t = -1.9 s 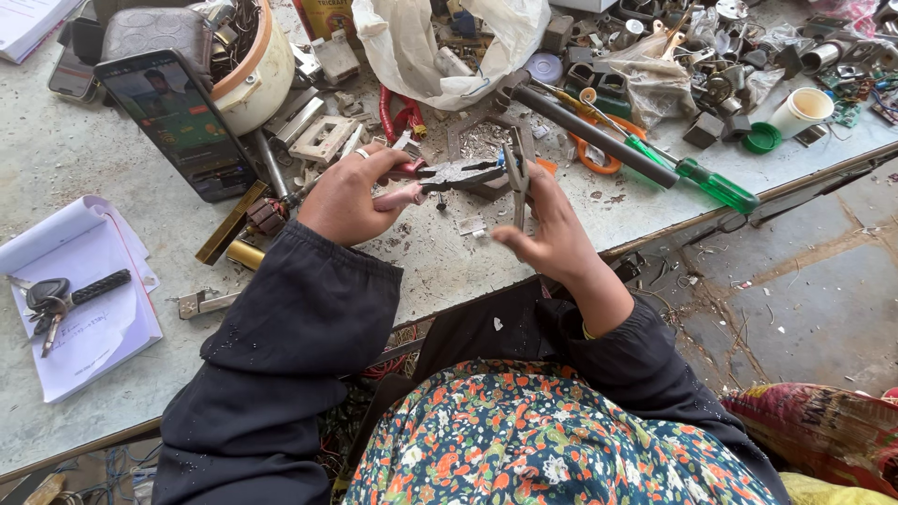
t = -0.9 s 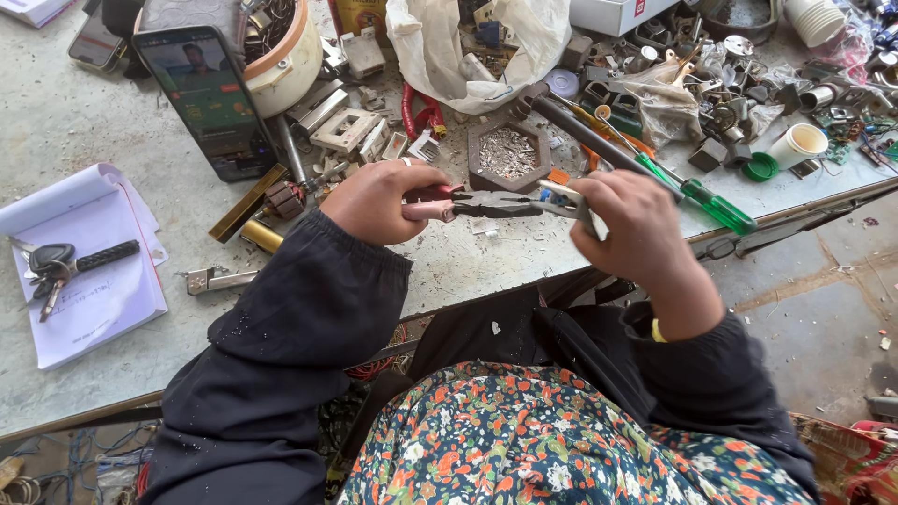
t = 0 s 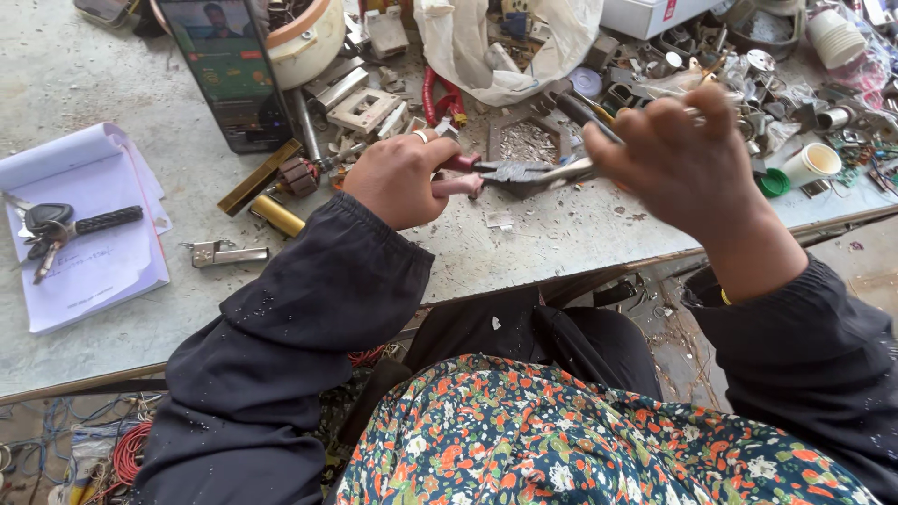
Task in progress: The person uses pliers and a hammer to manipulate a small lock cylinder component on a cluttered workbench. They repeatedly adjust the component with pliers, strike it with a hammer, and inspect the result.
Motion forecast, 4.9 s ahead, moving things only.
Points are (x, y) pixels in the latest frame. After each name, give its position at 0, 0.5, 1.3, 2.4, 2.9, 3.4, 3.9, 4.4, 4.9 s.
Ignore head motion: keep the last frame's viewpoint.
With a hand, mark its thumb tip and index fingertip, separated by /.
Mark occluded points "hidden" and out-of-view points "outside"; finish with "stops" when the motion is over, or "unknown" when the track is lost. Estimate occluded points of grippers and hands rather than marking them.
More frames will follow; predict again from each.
red-handled combination pliers: (498, 173) (484, 137) (508, 165) (498, 204) (518, 204) (488, 140) (487, 132) (487, 136) (495, 148)
bare silver metal pliers: (572, 171) (611, 144) (593, 167) (577, 213) (596, 210) (637, 172) (618, 171) (553, 189) (545, 192)
small blue lock component: (591, 145) (599, 122) (577, 157) (561, 208) (580, 200) (555, 116) (554, 102) (549, 123) (559, 136)
left hand: (480, 184)/(459, 160) (460, 151)/(438, 134) (466, 183)/(475, 152) (461, 212)/(468, 188) (481, 206)/(472, 188) (460, 161)/(449, 136) (458, 158)/(449, 127) (459, 155)/(447, 124) (470, 161)/(459, 126)
right hand: (619, 140)/(603, 134) (584, 156)/(587, 141) (560, 174)/(570, 170) (565, 195)/(559, 187) (588, 181)/(595, 149) (618, 170)/(626, 146) (596, 200)/(621, 165) (524, 231)/(545, 179) (529, 227)/(536, 173)

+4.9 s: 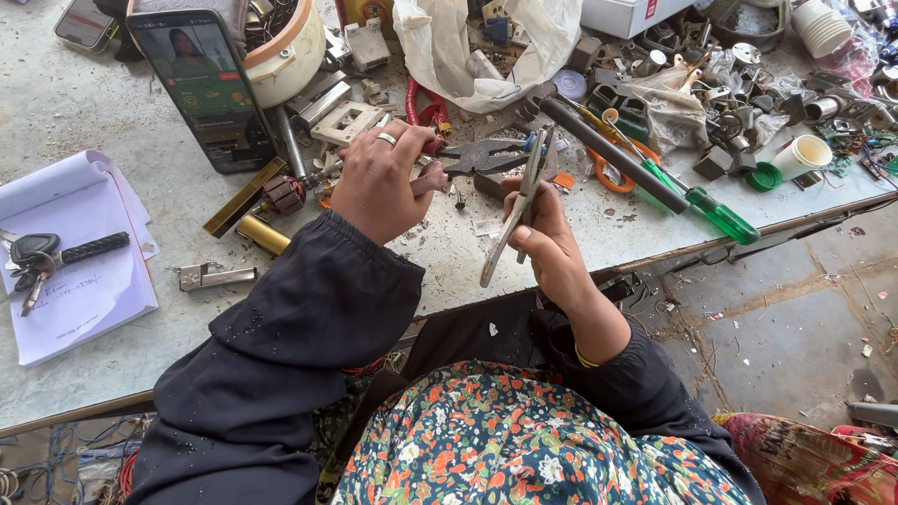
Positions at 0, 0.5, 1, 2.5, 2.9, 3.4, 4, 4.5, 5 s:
red-handled combination pliers: (469, 159) (473, 163) (474, 168) (445, 143) (427, 133) (432, 141) (438, 139) (440, 140) (458, 142)
bare silver metal pliers: (522, 199) (532, 203) (542, 200) hidden hidden hidden hidden (527, 144) (527, 144)
small blue lock component: (532, 143) (534, 149) (536, 153) (506, 126) (482, 109) (487, 118) (491, 114) (493, 115) (514, 119)
left hand: (445, 173)/(432, 139) (443, 177)/(436, 146) (442, 179)/(438, 152) (418, 165)/(406, 135) (407, 156)/(384, 135) (420, 163)/(387, 134) (423, 163)/(395, 139) (425, 163)/(396, 142) (440, 166)/(412, 143)
right hand: (508, 235)/(513, 181) (499, 240)/(514, 205) (513, 236)/(522, 207) (540, 143)/(543, 118) (491, 111)/(497, 109) (499, 124)/(501, 120) (503, 122)/(505, 115) (510, 122)/(509, 115) (591, 105)/(579, 101)

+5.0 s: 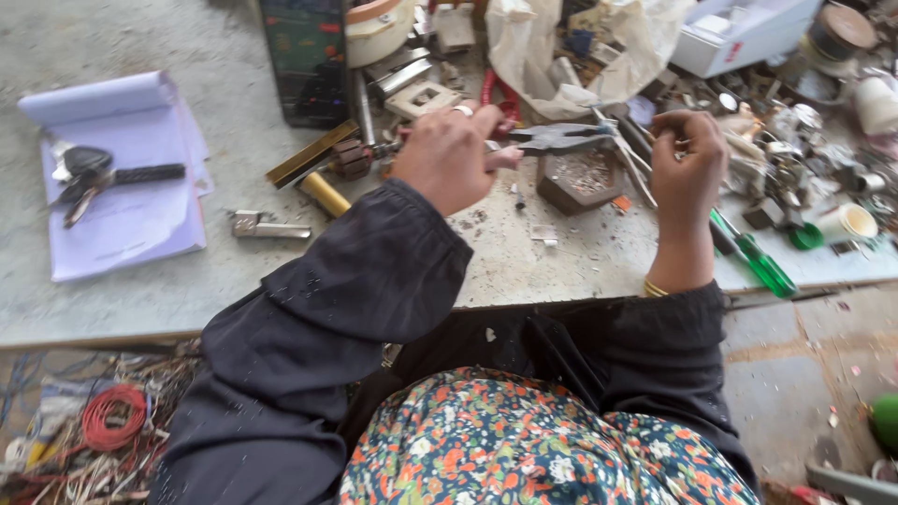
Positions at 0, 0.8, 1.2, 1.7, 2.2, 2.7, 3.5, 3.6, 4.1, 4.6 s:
red-handled combination pliers: (542, 140) (530, 143) (539, 144) (546, 150) (555, 160) (557, 158) (536, 211) (533, 218) (537, 145) (538, 140)
bare silver metal pliers: (630, 159) (627, 157) (690, 181) (620, 192) (621, 205) (635, 198) (626, 241) (624, 248) (742, 119) (625, 199)
small blue lock component: (606, 129) (591, 133) (607, 133) (614, 141) (622, 154) (624, 153) (595, 231) (595, 235) (607, 134) (609, 131)
left hand: (521, 161)/(491, 132) (508, 161)/(480, 131) (514, 162)/(496, 130) (516, 165)/(509, 130) (521, 173)/(518, 135) (518, 169)/(522, 133) (503, 205)/(514, 179) (499, 213)/(513, 186) (496, 155)/(497, 135) (498, 154)/(504, 126)
right hand: (670, 131)/(660, 125) (645, 166)/(645, 155) (662, 190)/(673, 176) (574, 223)/(602, 194) (593, 227)/(593, 191) (569, 228)/(598, 196) (656, 196)/(650, 197) (665, 187)/(652, 197) (676, 157)/(700, 125) (579, 242)/(603, 196)

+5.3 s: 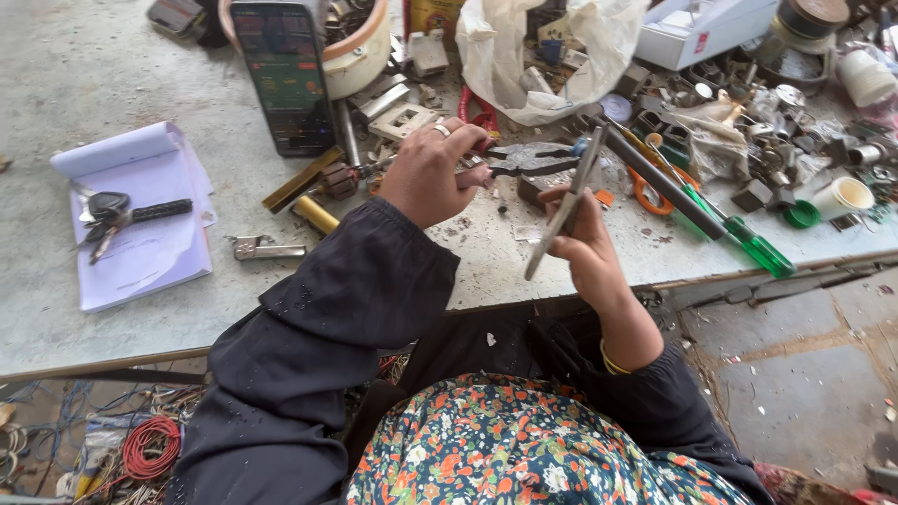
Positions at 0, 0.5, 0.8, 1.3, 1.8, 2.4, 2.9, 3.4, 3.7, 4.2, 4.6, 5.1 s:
red-handled combination pliers: (516, 160) (527, 173) (522, 184) (526, 233) (496, 130) (475, 112) (478, 123) (481, 126) (481, 124) (487, 133) (498, 136) (513, 140)
bare silver metal pliers: (568, 199) (586, 214) (595, 211) (602, 249) (613, 143) (620, 155) (626, 167) (626, 167) (626, 167) (623, 153) (622, 144) (615, 141)
small blue lock component: (581, 146) (591, 170) (583, 188) (583, 249) (553, 109) (524, 80) (525, 98) (527, 101) (527, 98) (537, 110) (553, 116) (565, 123)
left hand: (486, 173)/(484, 142) (489, 179)/(485, 143) (486, 186)/(489, 157) (500, 229)/(501, 204) (471, 149)/(454, 132) (455, 135)/(434, 121) (460, 145)/(438, 124) (464, 148)/(440, 126) (463, 149)/(442, 128) (467, 151)/(446, 133) (479, 159)/(454, 136) (490, 161)/(463, 136)
right hand: (556, 249)/(556, 192) (546, 245)/(565, 213) (574, 248)/(594, 232) (635, 188)/(625, 194) (622, 163)/(638, 145) (537, 82)/(545, 85) (533, 102)/(537, 100) (534, 104)/(541, 107) (537, 102)/(541, 101) (551, 117)/(559, 112) (648, 157)/(652, 153) (638, 147)/(638, 141)

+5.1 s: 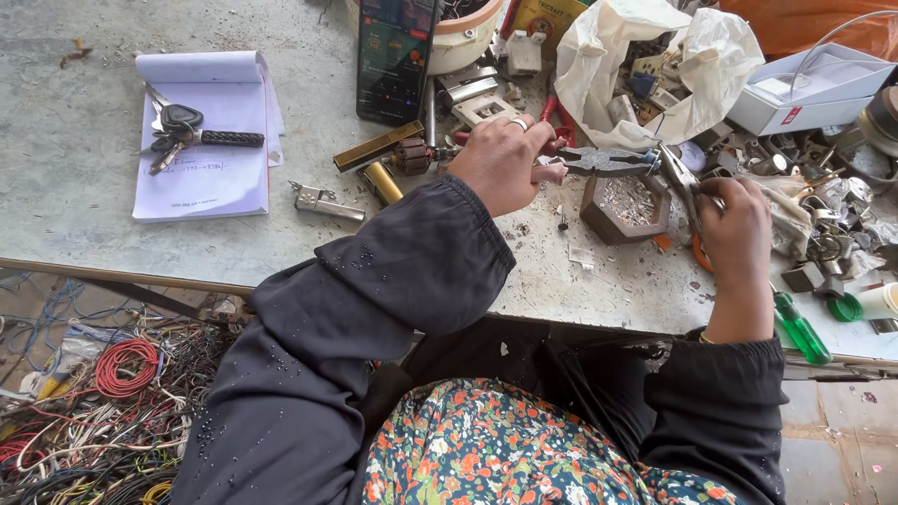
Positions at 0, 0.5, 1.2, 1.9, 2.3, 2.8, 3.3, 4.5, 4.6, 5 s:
red-handled combination pliers: (591, 161) (599, 158) (599, 166) (603, 183) (592, 189) (578, 235) (597, 215) (574, 141) stops
bare silver metal pliers: (683, 187) (802, 207) (656, 226) (660, 228) (662, 231) (668, 265) (779, 106) hidden hidden hidden
small blue lock component: (651, 157) (665, 152) (668, 165) (667, 189) (653, 201) (642, 255) (667, 230) (633, 125) stops
left hand: (563, 177)/(540, 144) (559, 174)/(554, 139) (563, 179)/(564, 145) (565, 188)/(572, 158) (555, 191)/(565, 161) (548, 218)/(563, 199) (560, 212)/(561, 199) (551, 163)/(531, 135) (550, 163)/(532, 135) (544, 164)/(532, 140)
right hand: (703, 197)/(704, 191) (776, 221)/(783, 212) (611, 255)/(654, 229) (608, 258)/(643, 224) (627, 263)/(654, 256) (711, 228)/(727, 240) (788, 133)/(805, 139) (641, 135)/(647, 128) stops

